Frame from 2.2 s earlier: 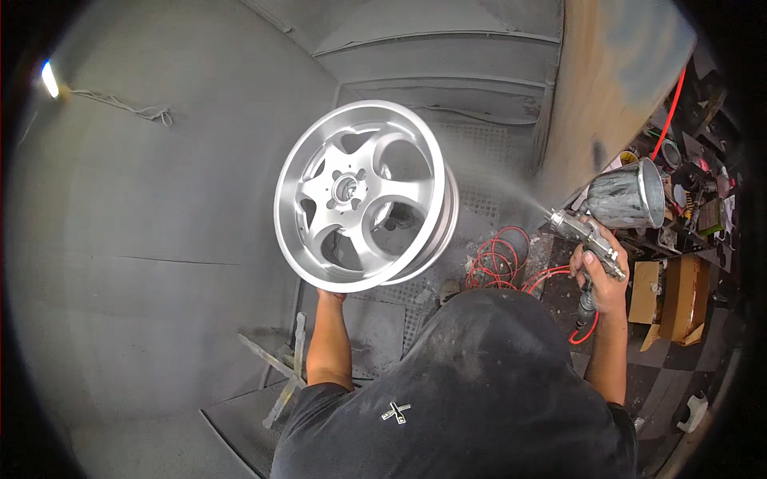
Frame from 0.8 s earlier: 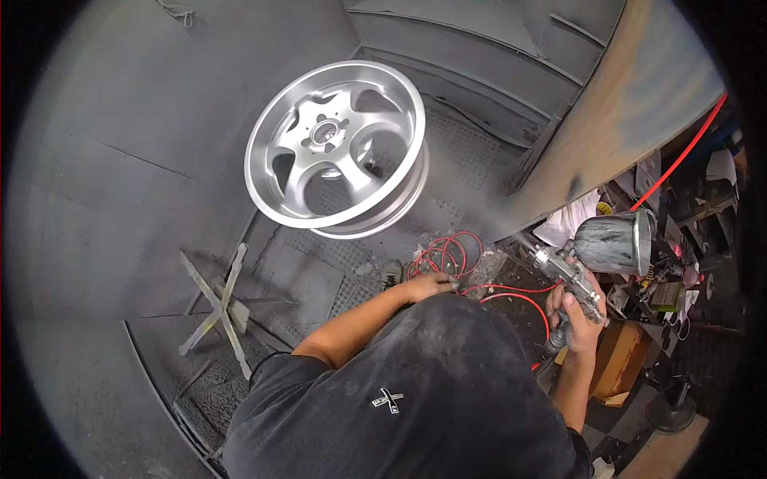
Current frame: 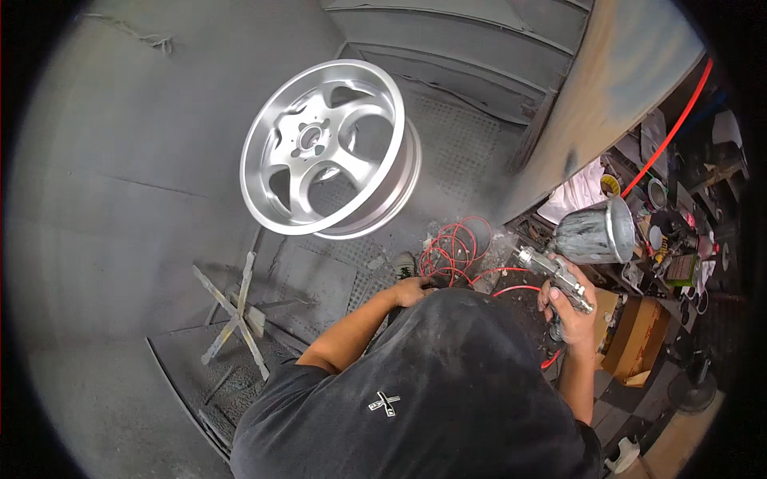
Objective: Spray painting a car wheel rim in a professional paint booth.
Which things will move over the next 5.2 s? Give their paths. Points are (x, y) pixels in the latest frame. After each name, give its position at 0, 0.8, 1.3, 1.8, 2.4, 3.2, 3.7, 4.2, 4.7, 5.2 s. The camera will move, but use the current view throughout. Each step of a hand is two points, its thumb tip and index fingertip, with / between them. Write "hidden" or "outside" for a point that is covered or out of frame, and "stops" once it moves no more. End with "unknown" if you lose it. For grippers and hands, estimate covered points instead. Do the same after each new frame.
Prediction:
metal paint spray gun with cup: (566, 268) (473, 240) (455, 227) (394, 122) (329, 195) (350, 199) (357, 150) (341, 196) (345, 174) (369, 175)
left hand: (436, 291)/(432, 283) (375, 254)/(378, 247) (380, 250)/(386, 240) (324, 238)/(324, 231) (362, 250)/(362, 243) (359, 250)/(361, 243) (342, 242)/(345, 235) (382, 251)/(385, 248) (342, 243)/(346, 237) (370, 250)/(375, 245)
right hand: (552, 288)/(551, 257) (456, 262)/(464, 228) (439, 251)/(449, 217) (378, 162)/(404, 107) (324, 243)/(339, 191) (338, 247)/(360, 201) (335, 193)/(378, 134) (339, 244)/(347, 195) (335, 218)/(359, 169) (358, 222)/(381, 182)

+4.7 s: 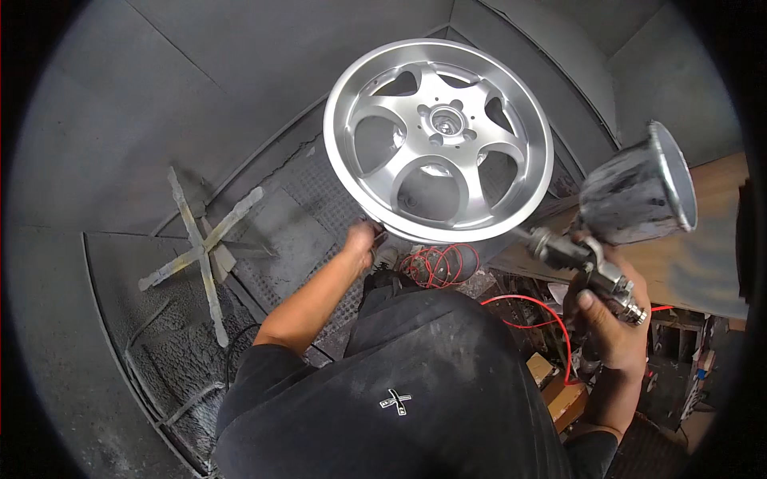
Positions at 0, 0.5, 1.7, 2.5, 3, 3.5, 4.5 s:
silver alloy wheel rim: (442, 135) (437, 131) (429, 126) (466, 120) (498, 123) (507, 127) (475, 129)
metal paint spray gun with cup: (592, 254) (586, 255) (568, 252) (646, 239) (646, 231) (654, 190) (654, 203)
left hand: (374, 224)/(380, 220) (405, 249)/(412, 245) (406, 250)/(411, 243) (427, 257)/(438, 248) (424, 255)/(433, 247) (379, 229)/(387, 234) (332, 174)/(347, 178)
right hand: (583, 296)/(585, 245) (572, 296)/(572, 255) (559, 303)/(553, 250) (632, 257)/(635, 222) (633, 246)/(633, 221) (642, 204)/(640, 177) (643, 221)/(645, 192)

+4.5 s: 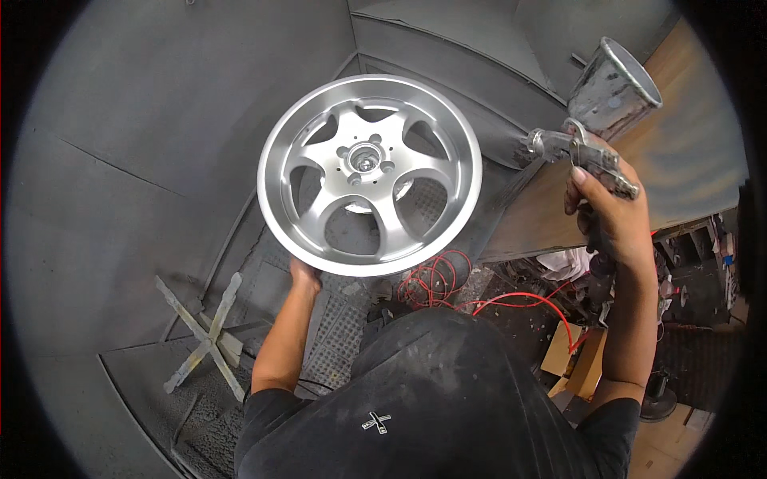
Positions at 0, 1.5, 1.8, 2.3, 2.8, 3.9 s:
silver alloy wheel rim: (367, 168) (361, 166) (340, 158) (311, 160) (329, 170) (457, 230)
metal paint spray gun with cup: (584, 144) (588, 182) (541, 246) (532, 81) (435, 178) (586, 276)
left hand: (294, 240)/(311, 238) (286, 234)/(301, 229) (309, 257)/(322, 251) (343, 288)/(350, 287) (341, 294)/(339, 289) (419, 390)/(412, 383)
right hand: (576, 170)/(571, 137) (580, 223)/(576, 182) (546, 293)/(529, 233) (523, 107)/(518, 84) (446, 222)/(418, 183) (587, 310)/(564, 269)

